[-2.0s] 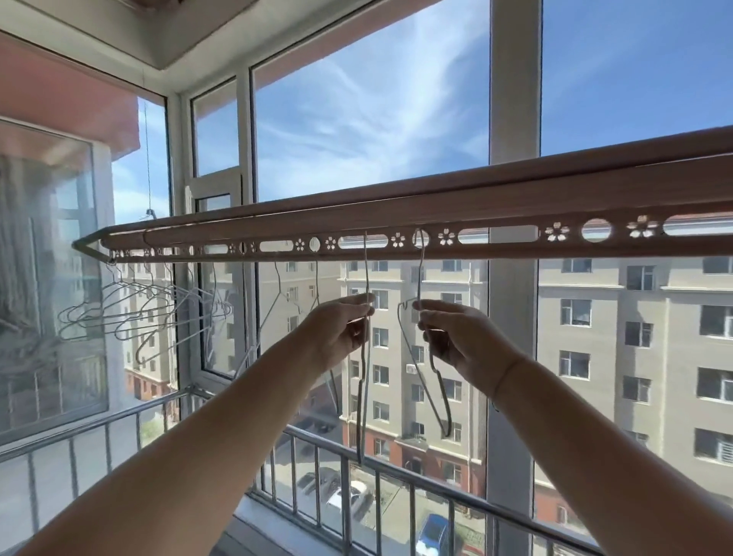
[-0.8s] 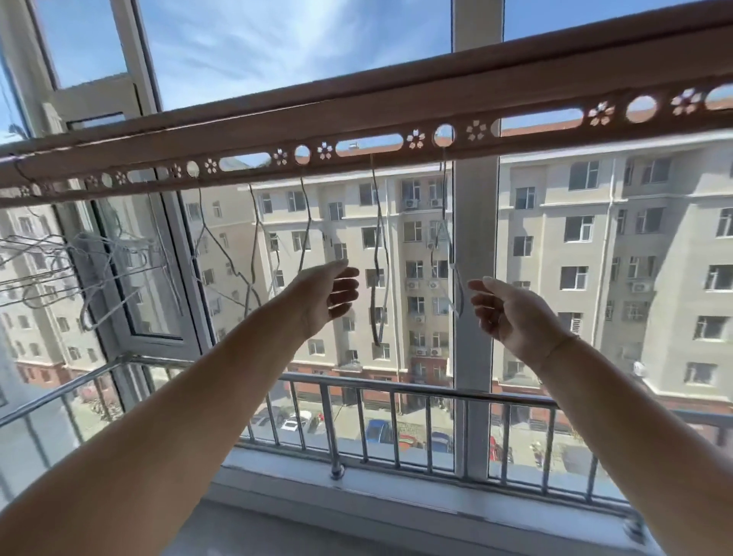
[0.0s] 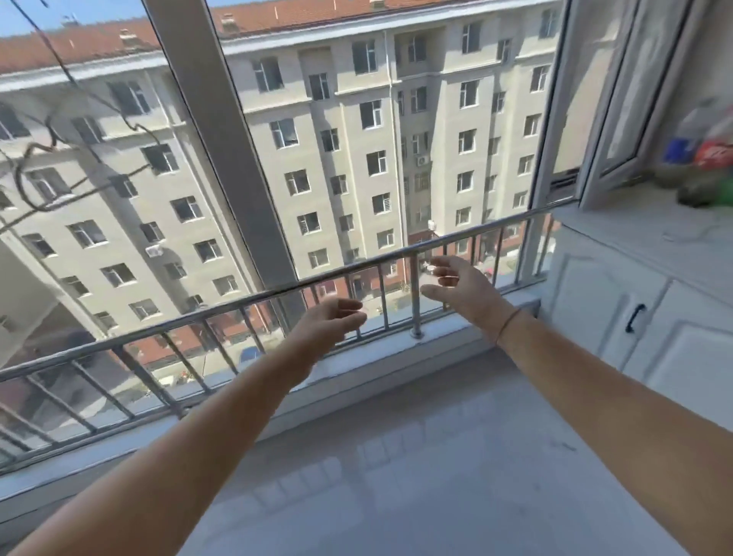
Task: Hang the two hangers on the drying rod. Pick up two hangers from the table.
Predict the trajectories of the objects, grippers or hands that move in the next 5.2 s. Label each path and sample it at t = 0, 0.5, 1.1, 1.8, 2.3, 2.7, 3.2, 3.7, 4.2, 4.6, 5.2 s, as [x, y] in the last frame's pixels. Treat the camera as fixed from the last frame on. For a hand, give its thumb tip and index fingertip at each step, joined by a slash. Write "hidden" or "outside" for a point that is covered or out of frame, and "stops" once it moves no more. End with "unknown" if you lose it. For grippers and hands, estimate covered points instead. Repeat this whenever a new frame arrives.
lavender wire hanger: hidden hidden hidden hidden outside outside outside outside outside outside [683, 246]
left hand: [364, 317]/[363, 307] [628, 312]/[609, 294] outside outside outside outside outside outside outside outside [698, 208]/[700, 194]
right hand: [420, 286]/[427, 263] [676, 301]/[691, 275] outside outside outside outside outside outside outside outside outside

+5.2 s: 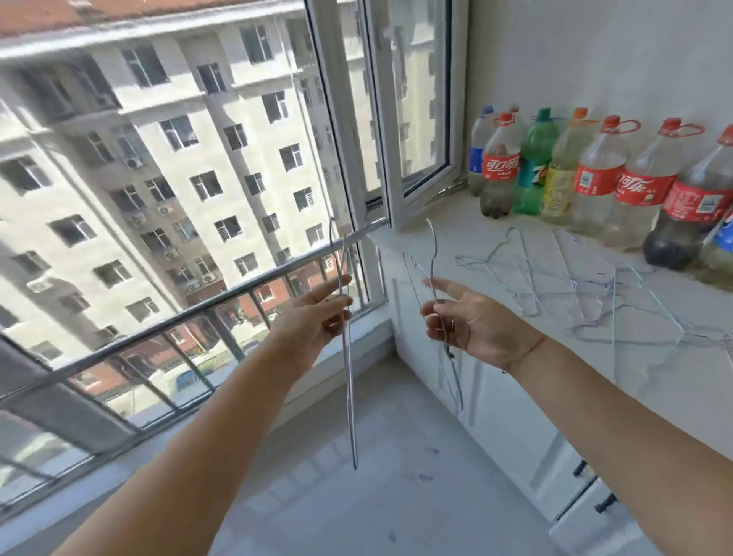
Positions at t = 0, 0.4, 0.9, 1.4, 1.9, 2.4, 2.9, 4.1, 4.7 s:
lavender wire hanger: [347, 350] [173, 409] outside hidden outside outside outside hidden hidden
pale wire hanger: [438, 327] [275, 335] outside outside outside outside outside hidden hidden
left hand: [348, 303]/[355, 280] [146, 333]/[157, 311] outside unknown
right hand: [432, 305]/[417, 281] [255, 303]/[230, 285] outside unknown

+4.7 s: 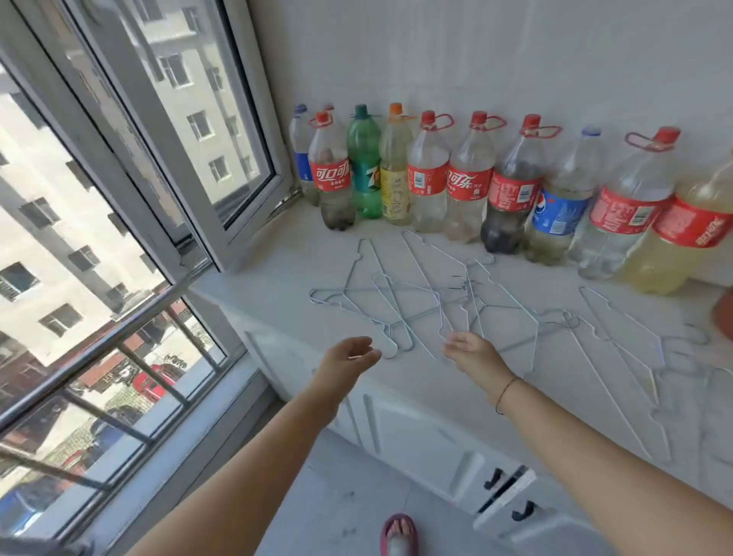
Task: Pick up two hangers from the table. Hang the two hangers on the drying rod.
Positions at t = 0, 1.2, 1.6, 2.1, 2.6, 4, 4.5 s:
white wire hanger: [412, 307] [404, 293] [432, 285] [438, 292] [443, 284] hidden hidden
mint green wire hanger: [504, 315] [504, 315] [505, 342] [499, 343] [503, 324] hidden hidden
left hand: [378, 352]/[373, 341] [432, 283]/[433, 284] [436, 265]/[443, 266] [441, 271]/[449, 274] [437, 268]/[443, 268] unknown
right hand: [439, 347]/[445, 339] [450, 292]/[441, 293] [540, 307]/[544, 312] [543, 318]/[537, 318] [518, 282]/[515, 283] unknown

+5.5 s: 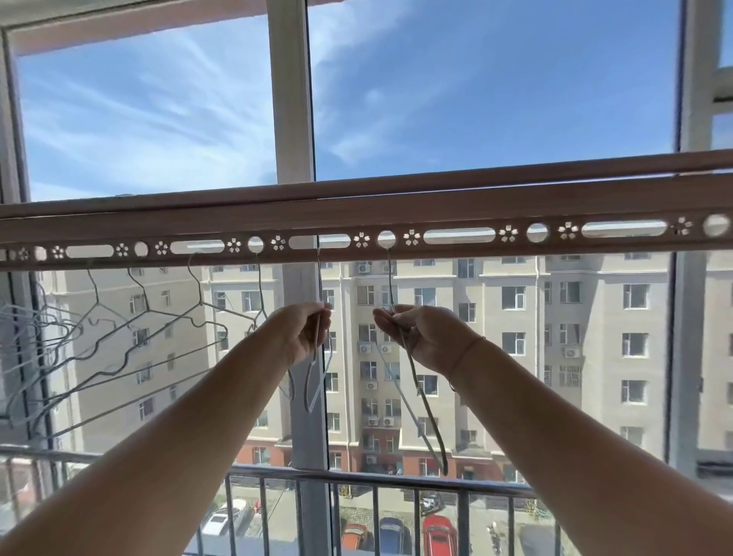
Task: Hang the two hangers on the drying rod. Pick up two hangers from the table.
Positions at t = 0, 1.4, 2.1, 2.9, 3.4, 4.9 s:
left hand: [323, 308]/[334, 310] outside outside outside outside outside
right hand: [390, 322]/[380, 306] outside outside outside outside outside

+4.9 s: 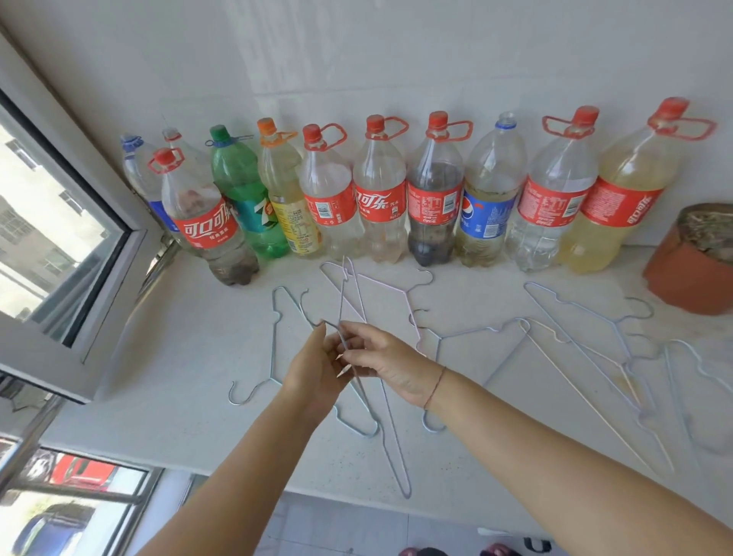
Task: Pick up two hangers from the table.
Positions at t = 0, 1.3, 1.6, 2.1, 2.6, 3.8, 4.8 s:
lavender wire hanger: [366, 373] [302, 377] [310, 378] [330, 392] [323, 392] [330, 404] outside
pink wire hanger: [384, 307] [384, 307] [359, 322] [353, 324] [349, 326] [368, 330] outside
left hand: [326, 325]/[361, 333] [283, 336]/[306, 340] [294, 337]/[315, 339] [310, 371]/[322, 356] [304, 375]/[316, 361] [323, 396]/[335, 386] unknown
right hand: [343, 355]/[329, 331] [400, 315]/[397, 334] [391, 319]/[389, 338] [384, 322]/[382, 341] [379, 321]/[372, 339] [369, 333]/[356, 333] unknown

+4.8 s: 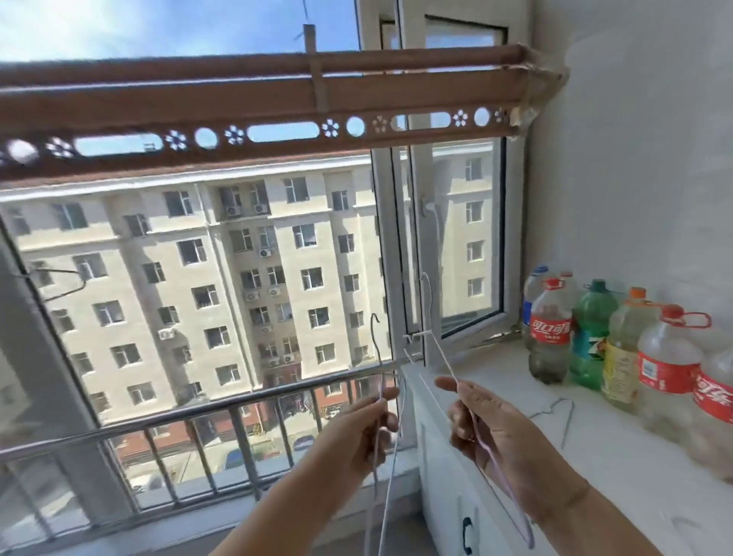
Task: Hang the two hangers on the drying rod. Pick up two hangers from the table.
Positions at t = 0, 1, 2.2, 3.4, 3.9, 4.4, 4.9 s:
lavender wire hanger: [384, 447] outside outside hidden hidden hidden hidden
pink wire hanger: [464, 418] [86, 291] [91, 299] hidden hidden hidden hidden
left hand: [387, 406]/[404, 396] outside/[11, 241] [21, 405]/[43, 394] [521, 548]/[522, 521] outside outside outside
right hand: [459, 388]/[432, 383] [44, 249]/[21, 254] [132, 379]/[168, 350] outside outside outside outside

